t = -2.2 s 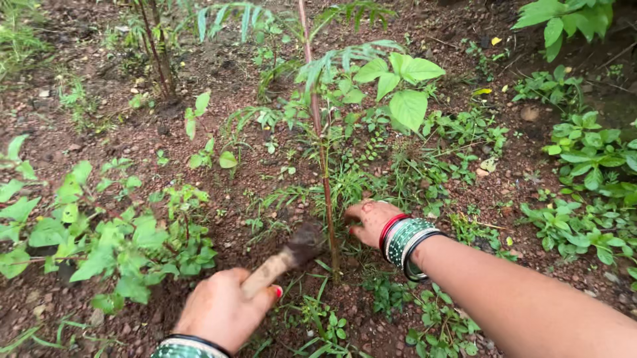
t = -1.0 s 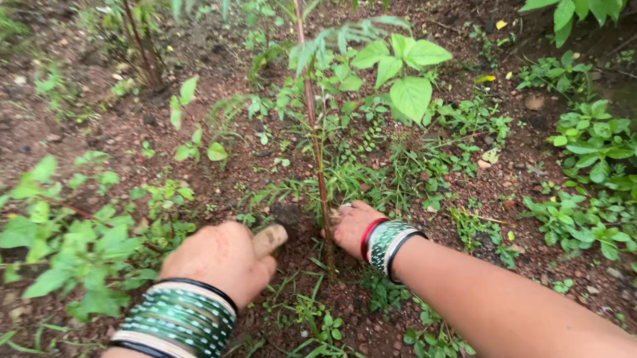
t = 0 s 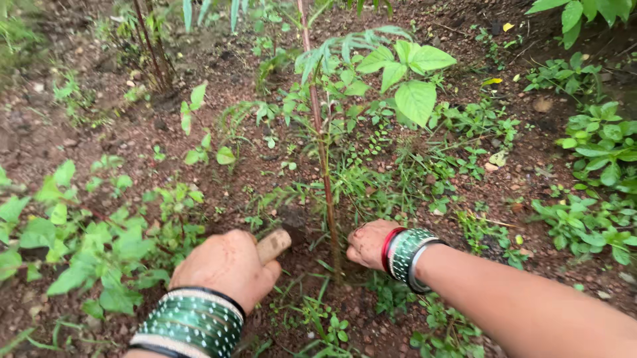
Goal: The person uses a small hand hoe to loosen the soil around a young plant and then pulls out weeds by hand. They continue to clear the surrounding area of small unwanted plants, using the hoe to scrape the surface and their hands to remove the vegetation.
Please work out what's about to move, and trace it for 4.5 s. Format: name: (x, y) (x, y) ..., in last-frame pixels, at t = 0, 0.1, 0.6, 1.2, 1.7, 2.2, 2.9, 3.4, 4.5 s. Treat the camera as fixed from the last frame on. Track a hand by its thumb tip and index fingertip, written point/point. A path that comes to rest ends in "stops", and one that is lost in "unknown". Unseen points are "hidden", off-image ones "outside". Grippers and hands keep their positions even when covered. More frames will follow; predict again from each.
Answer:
small hand hoe with wooden handle: (277, 242) (277, 242) (280, 245) (278, 245) (277, 247) (277, 246) (279, 241) (280, 251) (260, 302)
small tuft of grassy weeds: hidden hidden hidden hidden hidden (347, 234) (388, 236) (486, 59) hidden
left hand: (273, 265)/(243, 267) (275, 266)/(246, 268) (278, 269)/(252, 270) (277, 270)/(250, 269) (277, 273)/(251, 272) (274, 272)/(250, 272) (276, 264)/(248, 267) (279, 276)/(249, 272) (258, 341)/(232, 327)
right hand: (353, 249)/(366, 252) (367, 248)/(377, 248) (348, 236)/(336, 227) (353, 246)/(353, 241) (340, 237)/(346, 234) (340, 246)/(358, 244) (394, 243)/(402, 238) (471, 106)/(463, 113) (390, 284)/(394, 277)

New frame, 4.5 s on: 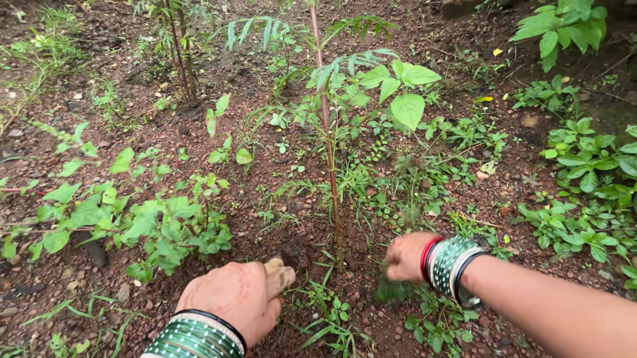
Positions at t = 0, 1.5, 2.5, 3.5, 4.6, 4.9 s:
small hand hoe with wooden handle: (276, 271) (270, 278) (272, 278) (266, 279) (378, 282) (364, 290)
clump of long-bladed grass weeds: (328, 326) (333, 355) (348, 343) (520, 84) hidden hidden
left hand: (274, 302)/(252, 291) (273, 314)/(263, 292) (271, 316)/(256, 303) (268, 314)/(238, 309) (384, 310)/(352, 301) (365, 307)/(338, 311)
right hand: (389, 271)/(392, 266) (355, 350)/(336, 342) (358, 335)/(351, 329) (435, 184)/(448, 157) (401, 242)/(396, 219) (400, 242)/(395, 221)

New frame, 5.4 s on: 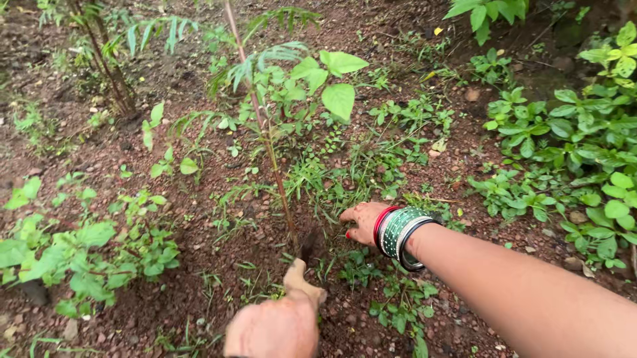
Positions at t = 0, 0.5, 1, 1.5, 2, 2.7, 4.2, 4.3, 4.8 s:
small hand hoe with wooden handle: (298, 274) (290, 277) (295, 305) (222, 310) (216, 269) (218, 259) (208, 272) (212, 269) (222, 260)
young marigold plant with reddish stem: (263, 129) (263, 129) (263, 129) (264, 142) (343, 133) (367, 128) (360, 137) (353, 136) (366, 131)
left hand: (307, 300)/(286, 298) (305, 323)/(300, 295) (314, 338)/(287, 325) (226, 350)/(192, 335) (222, 312)/(193, 310) (212, 311)/(189, 308) (203, 321)/(208, 294) (208, 311)/(205, 303) (221, 292)/(214, 294)
right hand: (350, 235)/(342, 220) (348, 233)/(340, 219) (338, 237)/(331, 223) (281, 229)/(289, 205) (305, 233)/(306, 232) (311, 229)/(307, 229) (314, 233)/(320, 239) (311, 233)/(304, 232) (314, 234)/(334, 247)

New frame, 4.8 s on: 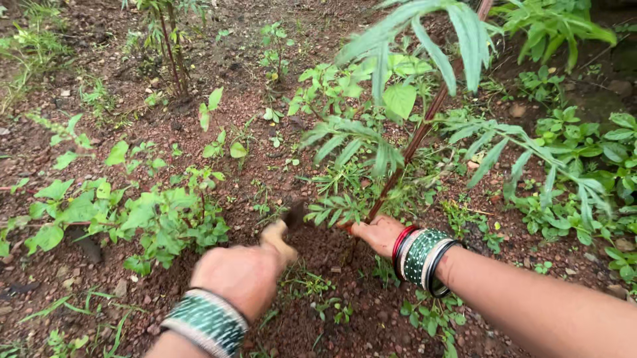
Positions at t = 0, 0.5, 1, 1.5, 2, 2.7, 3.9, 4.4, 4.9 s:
small hand hoe with wooden handle: (274, 237) (270, 242) (265, 257) (274, 282) (262, 283) (256, 287) (285, 309) (274, 298) (272, 305)
young marigold plant with reddish stem: (422, 129) (420, 132) (409, 134) (409, 132) (408, 132) (406, 135) (405, 134) (403, 132) (400, 131)
left hand: (272, 266)/(264, 267) (263, 281)/(247, 275) (253, 300)/(258, 291) (254, 340)/(234, 326) (242, 323)/(223, 320) (243, 323)/(223, 320) (290, 334)/(259, 340) (282, 314)/(254, 333) (282, 324)/(265, 316)
right hand: (353, 227)/(370, 242) (351, 228)/(368, 242) (351, 228)/(344, 231) (350, 228)/(353, 236) (349, 228)/(354, 236) (349, 227)/(338, 232) (349, 230)/(347, 239) (349, 232)/(347, 240) (348, 229)/(343, 236)

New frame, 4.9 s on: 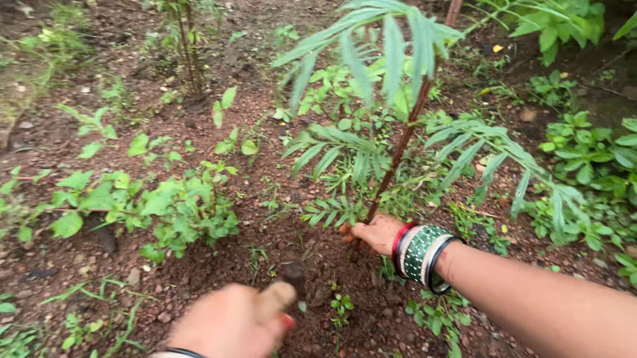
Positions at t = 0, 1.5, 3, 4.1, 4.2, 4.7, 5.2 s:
small hand hoe with wooden handle: (279, 295) (292, 245) (325, 258) (256, 249) stops
young marigold plant with reddish stem: (408, 131) (403, 123) (416, 137) (401, 120) (415, 125) (393, 120) (393, 120)
left hand: (288, 314)/(271, 307) (294, 274)/(290, 260) (300, 300)/(292, 296) (325, 232)/(318, 218) (328, 226)/(321, 219) (333, 237)/(328, 224) (337, 249)/(333, 229)
right hand: (353, 227)/(349, 233) (351, 228)/(343, 232) (379, 241)/(371, 212) (356, 211)/(348, 214) (352, 215)/(345, 217) (354, 241)/(351, 236) (356, 244)/(352, 238)

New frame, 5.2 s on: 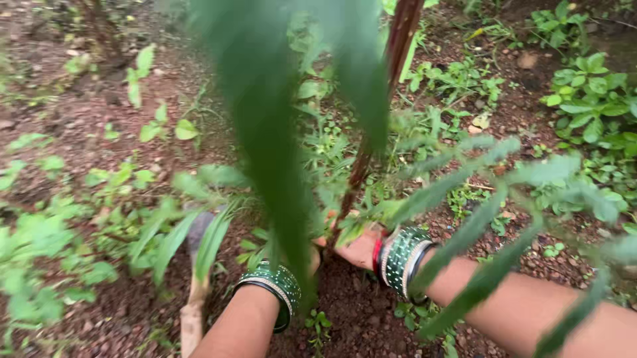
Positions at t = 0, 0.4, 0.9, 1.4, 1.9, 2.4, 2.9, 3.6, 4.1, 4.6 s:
left hand: (314, 246)/(308, 222) (310, 259)/(308, 239) (329, 303)/(309, 252) (301, 243)/(299, 230) (315, 267)/(312, 246) (334, 307)/(309, 255) (359, 356)/(340, 291) (313, 285)/(304, 245) (319, 304)/(307, 250) (316, 309)/(307, 251)
right hand: (336, 238)/(332, 229) (336, 237)/(330, 231) (332, 267)/(333, 243) (353, 230)/(332, 237) (344, 244)/(325, 242) (333, 276)/(337, 247) (338, 275)/(337, 243) (329, 283)/(337, 240) (385, 231)/(388, 223) (358, 222)/(368, 197)

